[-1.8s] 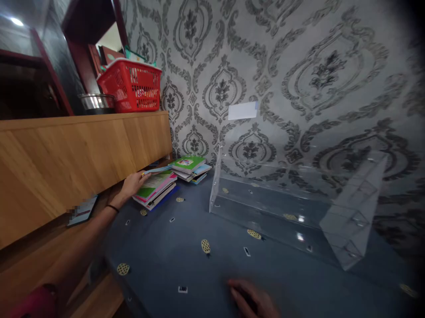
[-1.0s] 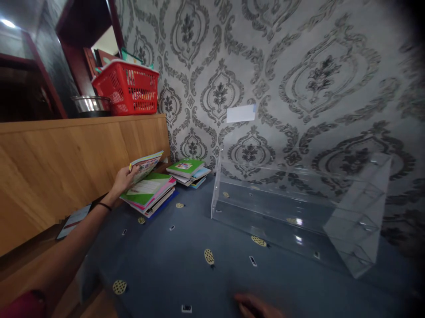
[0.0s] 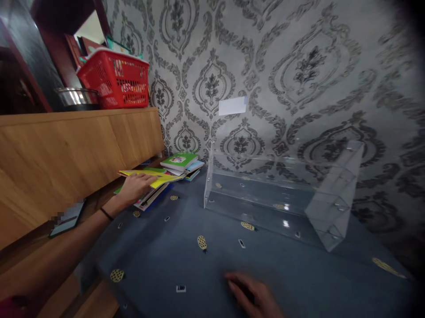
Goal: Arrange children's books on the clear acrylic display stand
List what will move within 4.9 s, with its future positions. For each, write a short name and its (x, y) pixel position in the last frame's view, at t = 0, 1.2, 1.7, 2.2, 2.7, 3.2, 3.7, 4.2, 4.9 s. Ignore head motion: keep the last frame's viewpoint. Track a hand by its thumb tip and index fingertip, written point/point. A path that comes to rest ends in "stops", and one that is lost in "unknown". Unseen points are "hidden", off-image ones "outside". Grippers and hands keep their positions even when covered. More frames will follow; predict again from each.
yellow children's book: (153, 177) (170, 234) (174, 214) (175, 216) (177, 214) stops
green hidden-pictures book: (133, 188) (133, 188) (133, 188) (133, 188) (133, 188) (133, 188) (133, 188) (133, 188) (144, 176)
left hand: (150, 185)/(157, 180) (145, 243)/(161, 233) (145, 223)/(159, 210) (155, 232)/(157, 217) (157, 236)/(159, 215) (142, 215)/(143, 213) (140, 217)/(139, 215) (141, 198)/(137, 193) (137, 185)/(137, 188)
right hand: (229, 283)/(223, 279) (184, 251)/(186, 238) (181, 234)/(187, 216) (182, 242)/(184, 229) (184, 246)/(183, 229) (183, 251)/(176, 239) (182, 251)/(176, 238) (185, 252)/(177, 240) (187, 252)/(177, 239)

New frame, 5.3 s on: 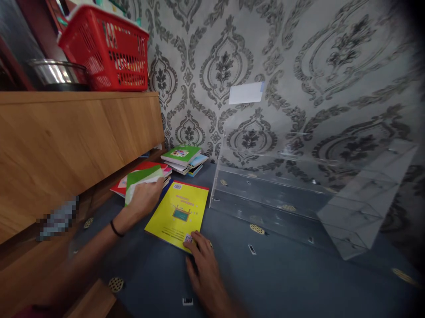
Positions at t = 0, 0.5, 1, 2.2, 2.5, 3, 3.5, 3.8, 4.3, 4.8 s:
green hidden-pictures book: (143, 182) (174, 227) (175, 228) (196, 241) stops
left hand: (160, 186)/(160, 184) (204, 221)/(210, 213) (181, 221)/(183, 209) (198, 230)/(200, 216) (199, 234)/(208, 226) (183, 224)/(183, 208) (181, 224)/(183, 208) (182, 223)/(182, 207) (192, 235)/(197, 223) (200, 277)/(206, 239)
right hand: (193, 258)/(182, 244) (181, 263)/(179, 240) (193, 246)/(191, 236) (206, 236)/(218, 221) (210, 239)/(219, 223) (211, 240)/(220, 223) (174, 256)/(183, 228) (197, 276)/(210, 244) (198, 277)/(210, 244) (206, 280)/(211, 247)

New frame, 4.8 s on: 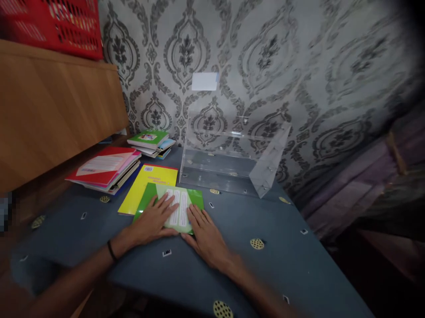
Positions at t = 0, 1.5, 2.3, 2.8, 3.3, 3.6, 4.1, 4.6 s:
green hidden-pictures book: (171, 208) (185, 245) (204, 241) (209, 235) stops
left hand: (176, 233)/(179, 205) (175, 202)/(174, 216) (185, 221)/(187, 219) (184, 221)/(188, 216) (191, 220)/(191, 217) (212, 215)/(216, 208) (233, 293)/(243, 278) (225, 279)/(237, 265)
right hand: (182, 234)/(184, 210) (217, 219)/(218, 193) (214, 205)/(216, 191) (190, 212)/(182, 201) (218, 207)/(209, 197) (223, 203)/(213, 192) (222, 202)/(213, 193) (210, 203)/(205, 197)

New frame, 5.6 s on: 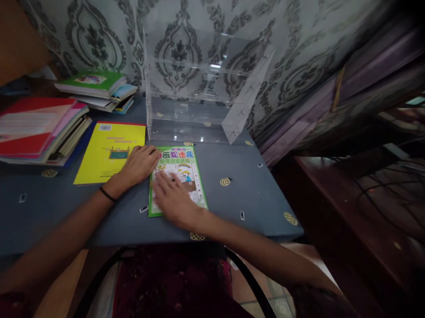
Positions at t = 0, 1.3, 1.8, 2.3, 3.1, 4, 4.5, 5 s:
green hidden-pictures book: (176, 179) (186, 176) (194, 174) (216, 173) (211, 169) (189, 146) hidden outside
left hand: (160, 158)/(160, 156) (156, 172)/(151, 159) (174, 165)/(176, 159) (179, 168)/(186, 166) (173, 176)/(187, 170) (159, 146)/(171, 141) outside outside
right hand: (153, 198)/(150, 184) (190, 173)/(184, 164) (197, 164)/(195, 154) (217, 151)/(203, 154) (209, 149)/(201, 153) (208, 144)/(199, 150) outside unknown

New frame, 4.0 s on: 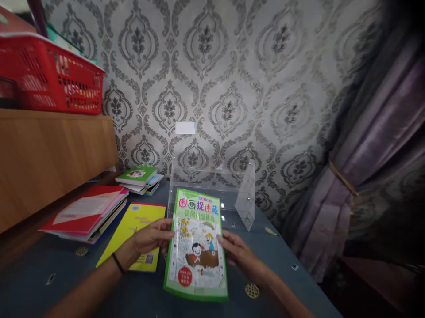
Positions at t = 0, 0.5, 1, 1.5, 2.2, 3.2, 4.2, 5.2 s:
green hidden-pictures book: (197, 242) (203, 136) (196, 140) (192, 160) (194, 160) (193, 162) (196, 163) (231, 166)
left hand: (175, 236)/(185, 230) (179, 149)/(183, 144) (179, 148)/(182, 144) (179, 163)/(181, 161) (173, 154)/(175, 153) (174, 155)/(176, 156) (179, 161)/(177, 161) (143, 201)/(147, 200)
right hand: (216, 237)/(210, 242) (219, 146)/(217, 147) unknown

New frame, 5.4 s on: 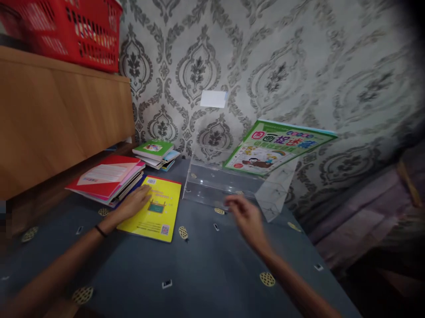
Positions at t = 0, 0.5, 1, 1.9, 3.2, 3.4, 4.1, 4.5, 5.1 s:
yellow children's book: (154, 207) (154, 207) (156, 207) (160, 239) (161, 240) (159, 239) (168, 234) (174, 254) (175, 256)
left hand: (150, 195)/(153, 189) (144, 200)/(150, 190) (145, 200)/(147, 191) (138, 218)/(143, 210) (137, 211)/(143, 202) (133, 208)/(141, 200) (136, 210)/(142, 201) (143, 221)/(144, 223) (153, 223)/(157, 218)
right hand: (230, 201)/(224, 199) (149, 200)/(146, 189) (149, 184)/(154, 176) (138, 215)/(134, 201) (170, 214)/(169, 203) (145, 225)/(139, 216) (157, 255)/(155, 231) (170, 271)/(162, 253) (162, 219)/(171, 202)

